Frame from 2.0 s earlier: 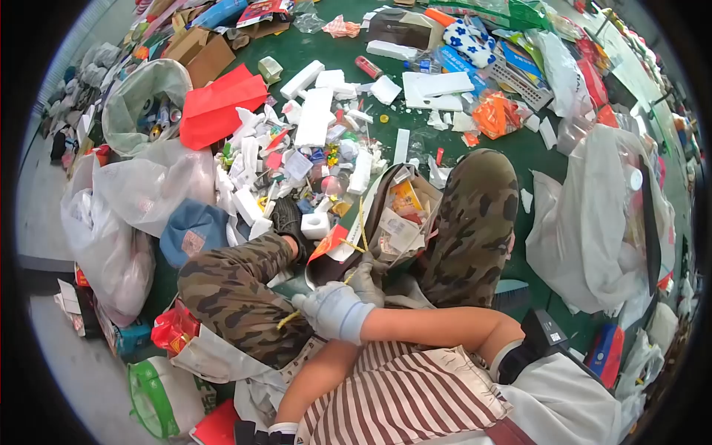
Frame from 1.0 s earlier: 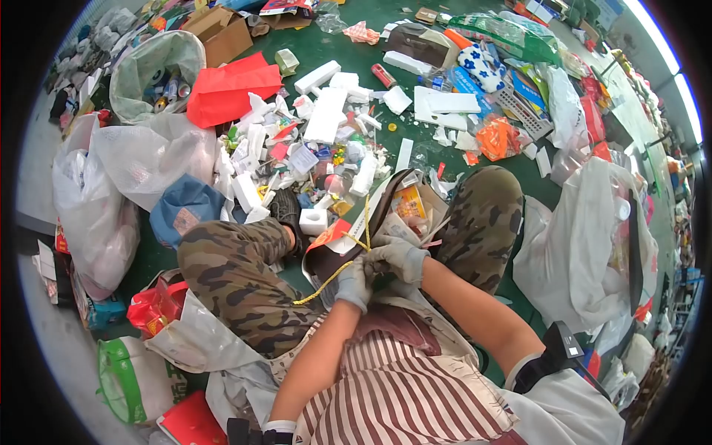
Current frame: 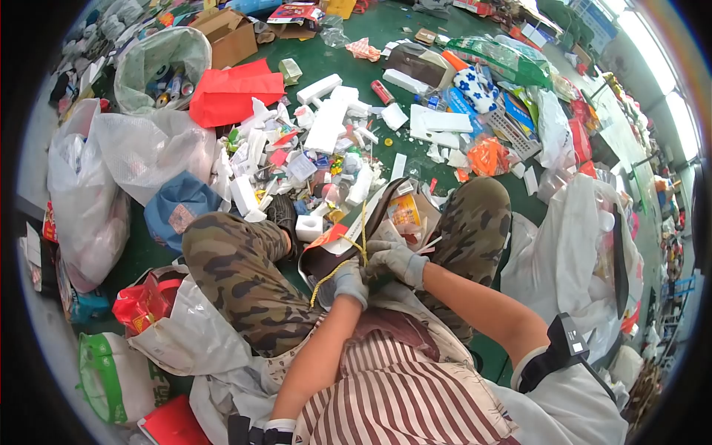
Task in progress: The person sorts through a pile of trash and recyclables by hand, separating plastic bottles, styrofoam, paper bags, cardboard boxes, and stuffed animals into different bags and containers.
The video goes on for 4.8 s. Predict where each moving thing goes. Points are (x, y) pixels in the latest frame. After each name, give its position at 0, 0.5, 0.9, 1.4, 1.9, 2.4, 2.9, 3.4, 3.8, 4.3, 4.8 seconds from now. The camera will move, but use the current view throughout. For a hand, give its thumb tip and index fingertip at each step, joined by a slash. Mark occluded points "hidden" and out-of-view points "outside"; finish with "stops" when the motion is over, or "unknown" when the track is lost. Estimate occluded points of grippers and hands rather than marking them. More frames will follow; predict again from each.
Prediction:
left hand: (356, 253)/(353, 253) (349, 258)/(355, 253) (358, 264)/(364, 260) (354, 260)/(358, 250) (353, 262)/(358, 255) (349, 257)/(355, 252) (337, 257)/(339, 255) (344, 256)/(355, 249) (347, 258)/(350, 252) (348, 290)/(352, 279) (352, 263)/(347, 252)
right hand: (371, 260)/(364, 252) (373, 258)/(361, 250) (382, 260)/(374, 257) (374, 267)/(369, 257) (368, 264)/(352, 261) (366, 253)/(378, 260) (359, 227)/(365, 231) (351, 276)/(348, 274) (373, 280)/(356, 255) (369, 264)/(360, 249) (364, 265)/(358, 252)

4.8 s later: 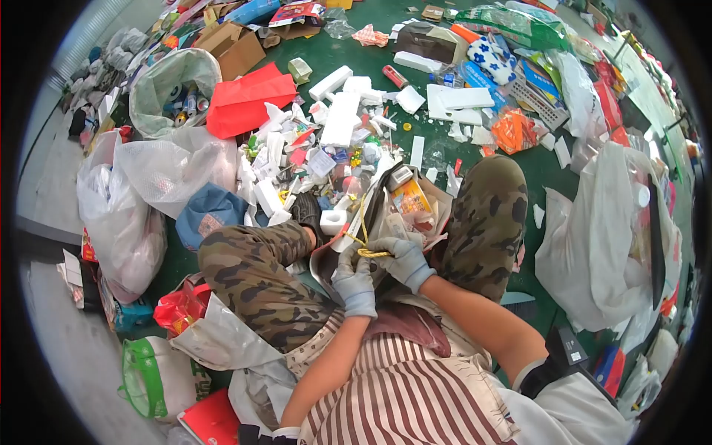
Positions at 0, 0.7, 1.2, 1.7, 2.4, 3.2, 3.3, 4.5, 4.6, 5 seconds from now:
left hand: (365, 258)/(361, 247) (371, 256)/(365, 246) (371, 256)/(367, 246) (373, 256)/(367, 250) (379, 252)/(372, 246) (377, 264)/(371, 257) (378, 265)/(373, 258) (369, 262)/(366, 256) (379, 272)/(383, 262) (342, 262)/(349, 267)
right hand: (377, 259)/(370, 247) (376, 250)/(372, 244) (379, 244)/(374, 240) (383, 239)/(380, 233) (382, 238)/(376, 236) (378, 242)/(375, 242) (383, 237)/(379, 238) (377, 244)/(373, 247) (382, 239)/(378, 242) (380, 251)/(379, 246)

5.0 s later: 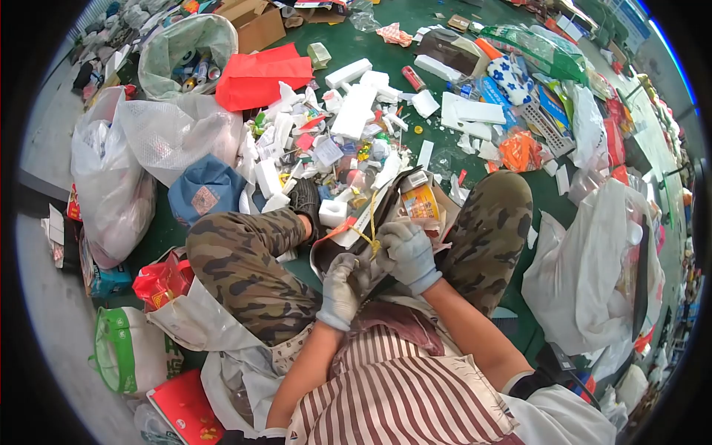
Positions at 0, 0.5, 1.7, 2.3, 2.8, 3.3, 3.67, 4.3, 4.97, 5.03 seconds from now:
green paper gift bag with yellow cord handles: (386, 222) (383, 223) (406, 217) (382, 228) (536, 129) (550, 190) hidden hidden hidden hidden
light blue hand brush: (504, 318) hidden hidden hidden hidden hidden hidden (491, 316) (480, 336) (475, 336)
left hand: (346, 257)/(353, 262) (354, 260)/(359, 265) (396, 333)/(396, 309) (311, 123)/(317, 112) (313, 111)/(317, 109) (310, 113)/(324, 107) (351, 89)/(365, 88) (353, 142)/(360, 144) (410, 190)/(411, 194) (412, 193)/(413, 197)
right hand: (386, 250)/(387, 244) (387, 241)/(391, 241) (386, 251)/(374, 239) (417, 157)/(413, 166) (579, 100)/(573, 112) (509, 67)/(512, 73) unknown

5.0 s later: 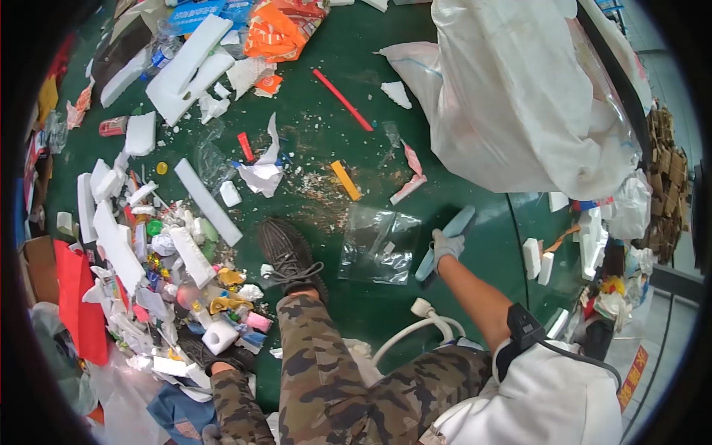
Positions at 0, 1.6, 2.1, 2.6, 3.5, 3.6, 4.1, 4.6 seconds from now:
light blue hand brush: (444, 243) hidden (358, 106) (109, 233) (221, 333) (208, 334) (321, 361) (339, 348)

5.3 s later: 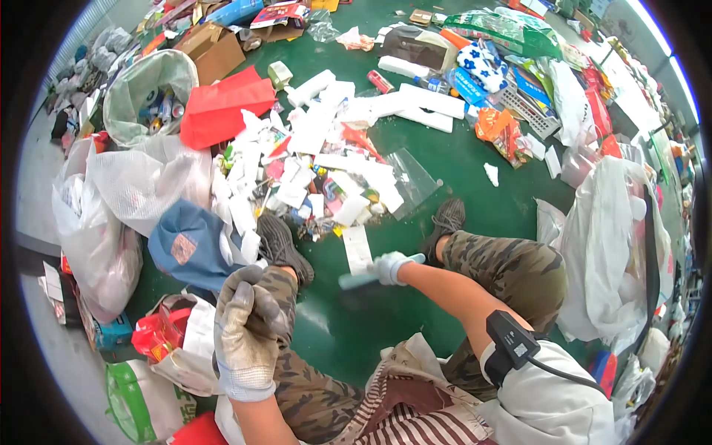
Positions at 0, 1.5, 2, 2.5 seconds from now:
light blue hand brush: (376, 275) hidden hidden (391, 101)
orange plastic wrapper: (501, 133) (501, 133) (452, 140) (388, 151)
white foam board with hole: (425, 112) (425, 112) (425, 112) (353, 89)
plastic bottle with blue label: (434, 85) (434, 85) (434, 85) (380, 63)

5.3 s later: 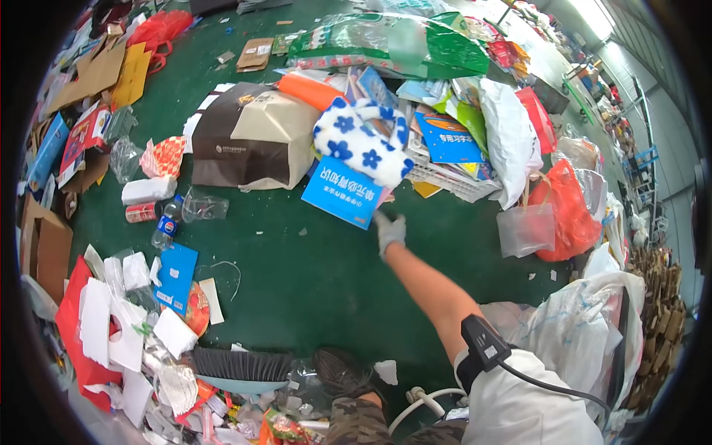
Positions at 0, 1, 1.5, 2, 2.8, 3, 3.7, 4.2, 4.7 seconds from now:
stack of booklets with blue cover: hidden (362, 252) (423, 181) (476, 116) (478, 84) stops
white plush bag with blue flowers: (363, 142) (363, 142) (363, 142) (363, 142) (363, 142) (363, 142) (187, 367) outside outside
brown and beige paper bag: (253, 137) (253, 137) (253, 137) (253, 137) (253, 137) (253, 137) (253, 137) (249, 136) (277, 150)
small white foam scrap: (386, 372) (386, 372) (386, 372) (386, 372) (358, 333) (269, 354) (257, 341) (250, 332) (250, 332)

